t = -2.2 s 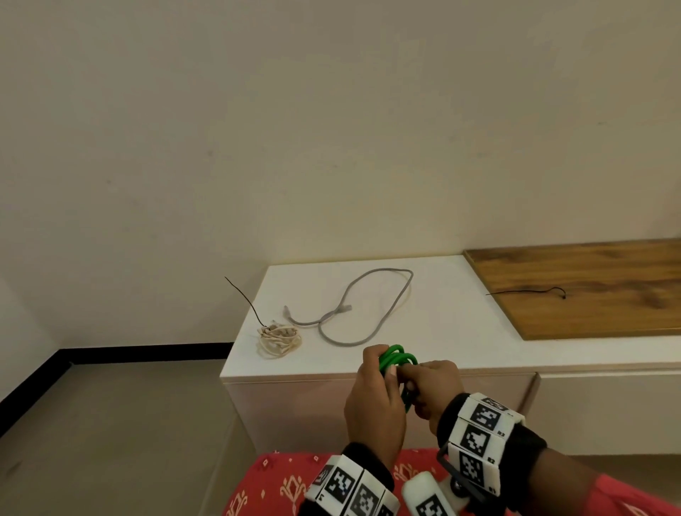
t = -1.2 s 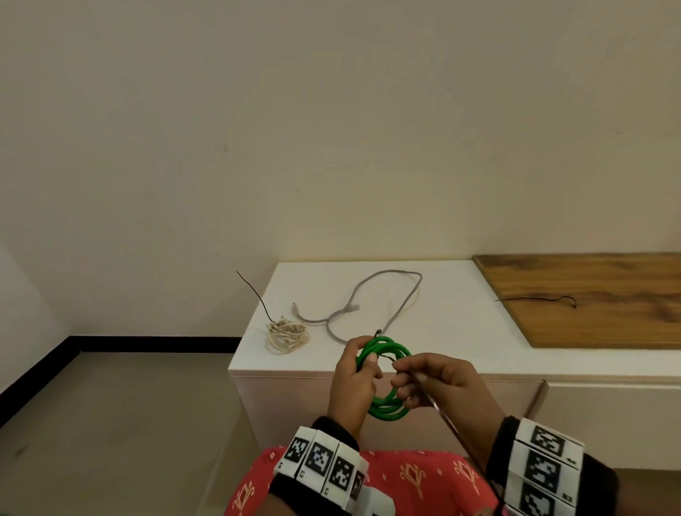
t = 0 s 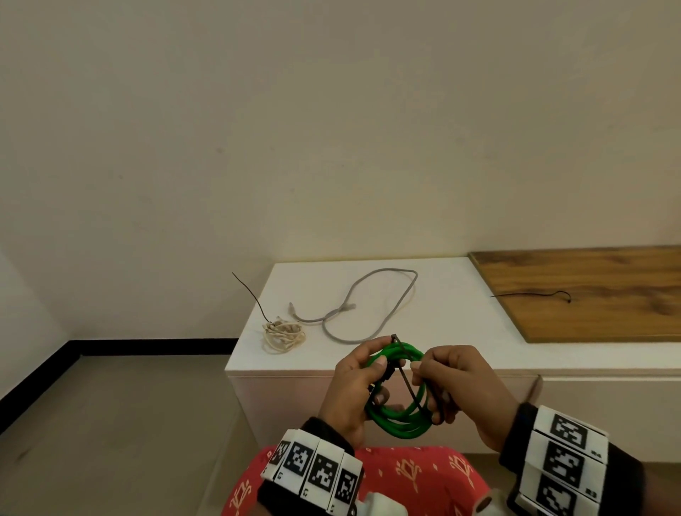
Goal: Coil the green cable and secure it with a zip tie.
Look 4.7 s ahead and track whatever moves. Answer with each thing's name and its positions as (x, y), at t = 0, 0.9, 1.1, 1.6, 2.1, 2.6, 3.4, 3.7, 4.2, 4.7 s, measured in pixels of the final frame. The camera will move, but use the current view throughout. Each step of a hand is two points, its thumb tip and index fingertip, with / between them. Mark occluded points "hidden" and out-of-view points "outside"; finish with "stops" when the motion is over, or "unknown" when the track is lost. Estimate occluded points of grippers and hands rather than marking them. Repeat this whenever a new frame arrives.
green cable: (400, 390) (402, 393) (402, 393) (417, 413) (425, 432) (421, 424) (431, 429) (421, 429) (419, 430) (413, 455)
black zip tie: (411, 387) (413, 391) (413, 391) (422, 377) (447, 362) (427, 330) (443, 298) (414, 308) (444, 298) (391, 336)
left hand: (385, 360)/(400, 338) (387, 362)/(402, 342) (386, 363)/(401, 341) (407, 379)/(428, 357) (418, 395)/(443, 384) (411, 383)/(431, 368) (428, 378)/(435, 375) (417, 384)/(422, 404) (422, 387)/(424, 377) (402, 380)/(404, 406)
right hand: (414, 363)/(417, 387) (419, 366)/(422, 388) (420, 367)/(422, 389) (424, 354)/(425, 376) (451, 314)/(454, 327) (414, 350)/(412, 368) (419, 336)/(434, 350) (400, 350)/(416, 365) (418, 330)/(424, 341) (398, 388)/(404, 389)

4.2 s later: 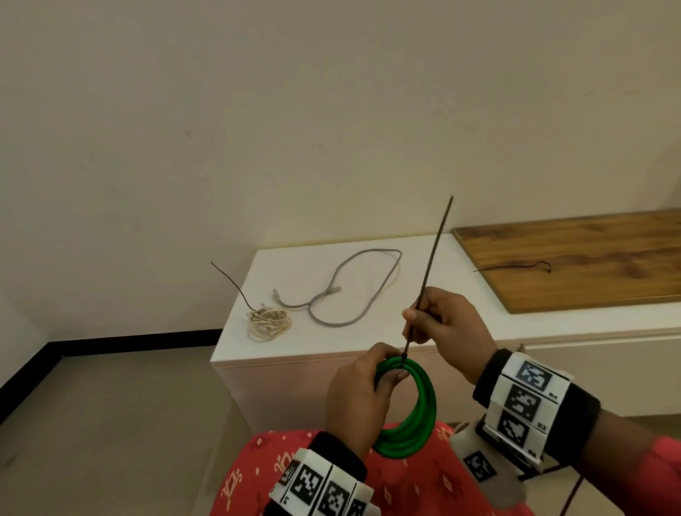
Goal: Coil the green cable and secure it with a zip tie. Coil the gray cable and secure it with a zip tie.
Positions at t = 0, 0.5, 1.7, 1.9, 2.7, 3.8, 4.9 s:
green cable: (405, 407) (401, 432) (456, 306) (459, 308) (468, 306) stops
gray cable: (347, 287) (347, 287) (347, 287) (347, 287) (347, 287) (380, 300) (386, 298)
black zip tie: (427, 275) (373, 316) (436, 255) (447, 255) (461, 249) stops
left hand: (408, 365)/(410, 355) (388, 360)/(390, 385) (386, 321)/(374, 306) (379, 324)/(370, 310) (349, 324)/(342, 319) (371, 298)/(376, 306) (401, 325)/(405, 333)
right hand: (402, 309)/(408, 319) (384, 368)/(389, 369) (476, 306)/(479, 300) (473, 301)/(480, 306) (384, 308)/(370, 302) (396, 295)/(393, 318) (436, 245)/(417, 249)

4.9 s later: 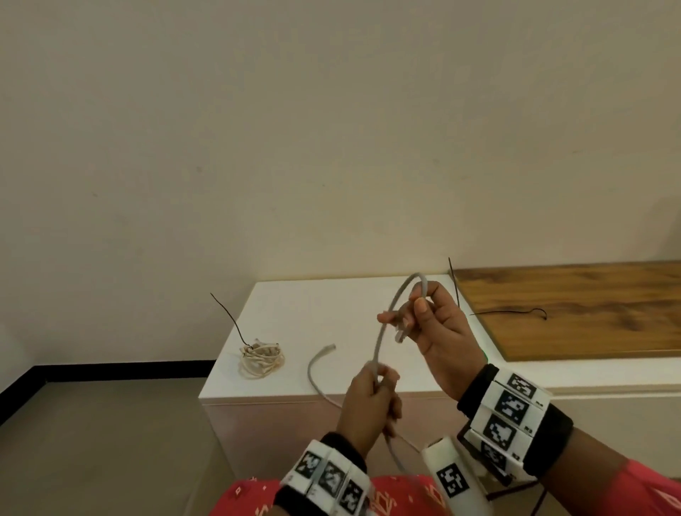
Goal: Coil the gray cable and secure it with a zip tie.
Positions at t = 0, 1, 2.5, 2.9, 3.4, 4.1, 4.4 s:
gray cable: (379, 343) (387, 416) (400, 336) (395, 360) (404, 348) (373, 377) (361, 335)
left hand: (393, 372)/(397, 380) (366, 367)/(356, 372) (381, 417)/(385, 435) (359, 380)/(364, 399) (363, 378)/(365, 399) (356, 421)/(363, 442) (303, 315)/(318, 336)
right hand: (426, 298)/(409, 298) (368, 364)/(387, 390) (369, 357)/(379, 364) (367, 387)/(396, 395) (372, 363)/(376, 377) (394, 334)/(430, 355) (379, 346)/(417, 374)

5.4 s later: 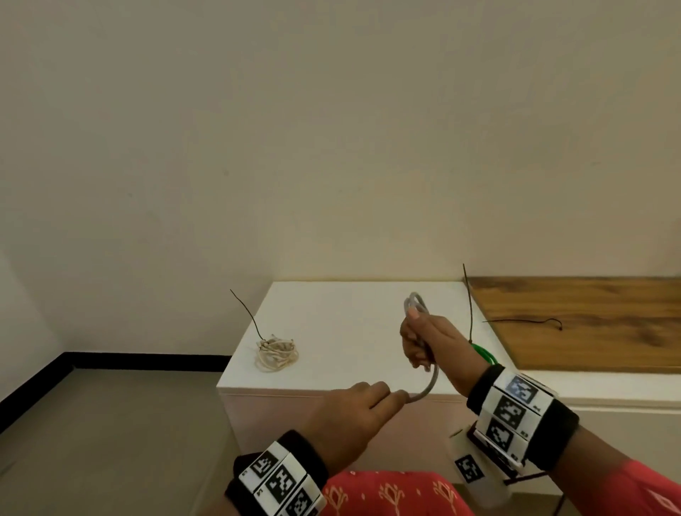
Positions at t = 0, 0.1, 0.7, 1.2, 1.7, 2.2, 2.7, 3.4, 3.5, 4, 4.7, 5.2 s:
gray cable: (421, 340) (414, 348) (392, 382) (392, 369) (396, 349) (398, 360) (378, 358) (388, 358) (395, 361) (374, 363) (377, 347) (381, 355)
left hand: (365, 410)/(399, 396) (376, 405)/(401, 396) (365, 367)/(368, 368) (360, 375)/(371, 351) (375, 361)/(394, 344) (357, 350)/(393, 353) (344, 341)/(361, 355) (357, 345)/(372, 358) (363, 345)/(378, 362) (344, 344)/(360, 358) (356, 329)/(366, 342) (361, 336)/(370, 350)
right hand: (406, 306)/(415, 341) (394, 323)/(404, 357) (388, 371)/(423, 380) (392, 324)/(419, 349) (408, 305)/(422, 333) (429, 324)/(424, 349) (407, 336)/(391, 359) (393, 356)/(400, 369) (397, 356)/(406, 367) (383, 358)/(379, 374) (551, 323)/(551, 327) (552, 337)/(553, 338)

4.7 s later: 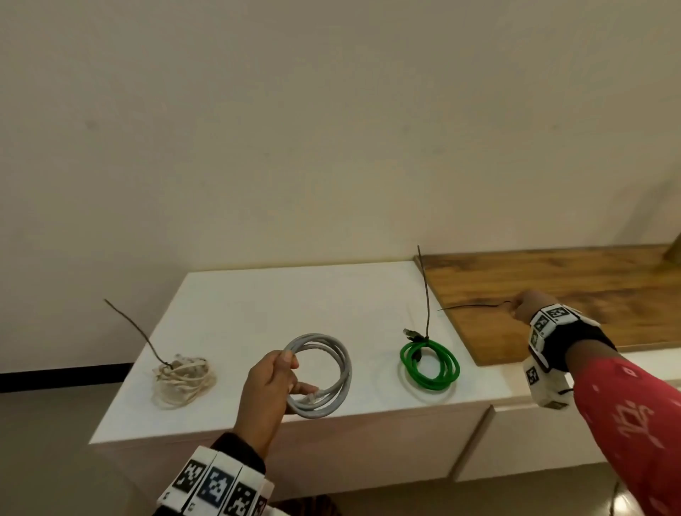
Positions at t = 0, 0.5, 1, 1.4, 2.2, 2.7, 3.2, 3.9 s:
gray cable: (317, 375) (323, 379) (327, 393) (330, 411) (363, 512) (331, 464) (341, 477) (343, 464)
black zip tie: (481, 305) (475, 302) (482, 307) (458, 426) outside outside (381, 510) outside
left hand: (287, 351)/(302, 369) (296, 355)/(308, 373) (298, 366)/(311, 387) (297, 378)/(311, 405) (328, 433)/(346, 455) (308, 426)/(314, 450) (325, 439)/(320, 448) (327, 452)/(317, 443)
right hand: (513, 312)/(512, 315) (510, 324)/(510, 323) (492, 326)/(494, 327) (404, 356)/(419, 373) (346, 431)/(345, 445) (336, 449)/(334, 458) (356, 464)/(361, 498) (341, 463)/(329, 486)

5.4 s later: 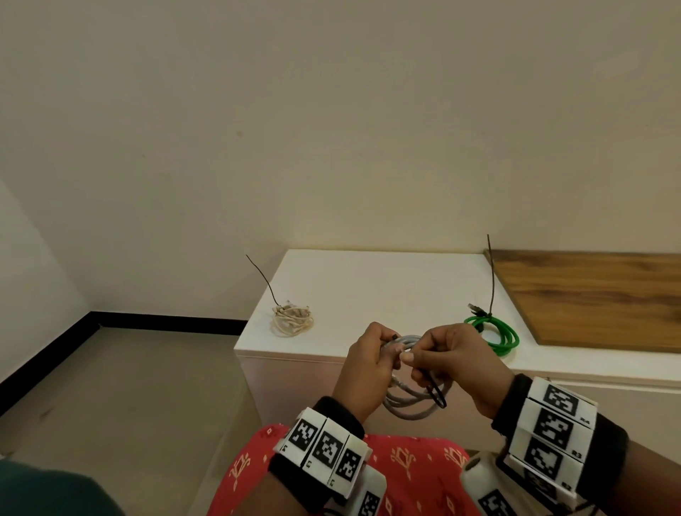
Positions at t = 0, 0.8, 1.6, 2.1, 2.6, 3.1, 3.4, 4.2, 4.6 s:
gray cable: (413, 381) (410, 380) (406, 384) (406, 385) (418, 386) (419, 393) (420, 411) (430, 404) (432, 384)
black zip tie: (433, 387) (427, 386) (424, 389) (425, 387) (441, 385) (427, 393) (436, 335) (417, 298) (409, 281)
left hand: (396, 339)/(401, 344) (411, 342)/(407, 344) (399, 345)/(404, 346) (405, 345)/(407, 344) (410, 355)/(416, 353) (413, 359)/(419, 356) (415, 378)/(420, 378) (414, 355)/(427, 356) (406, 337)/(420, 341)
right hand: (399, 356)/(412, 364) (402, 352)/(413, 357) (399, 358)/(410, 362) (401, 352)/(409, 354) (404, 343)/(409, 345) (411, 345)/(413, 349) (443, 277)/(450, 282) (415, 332)/(425, 338) (409, 323)/(411, 324)

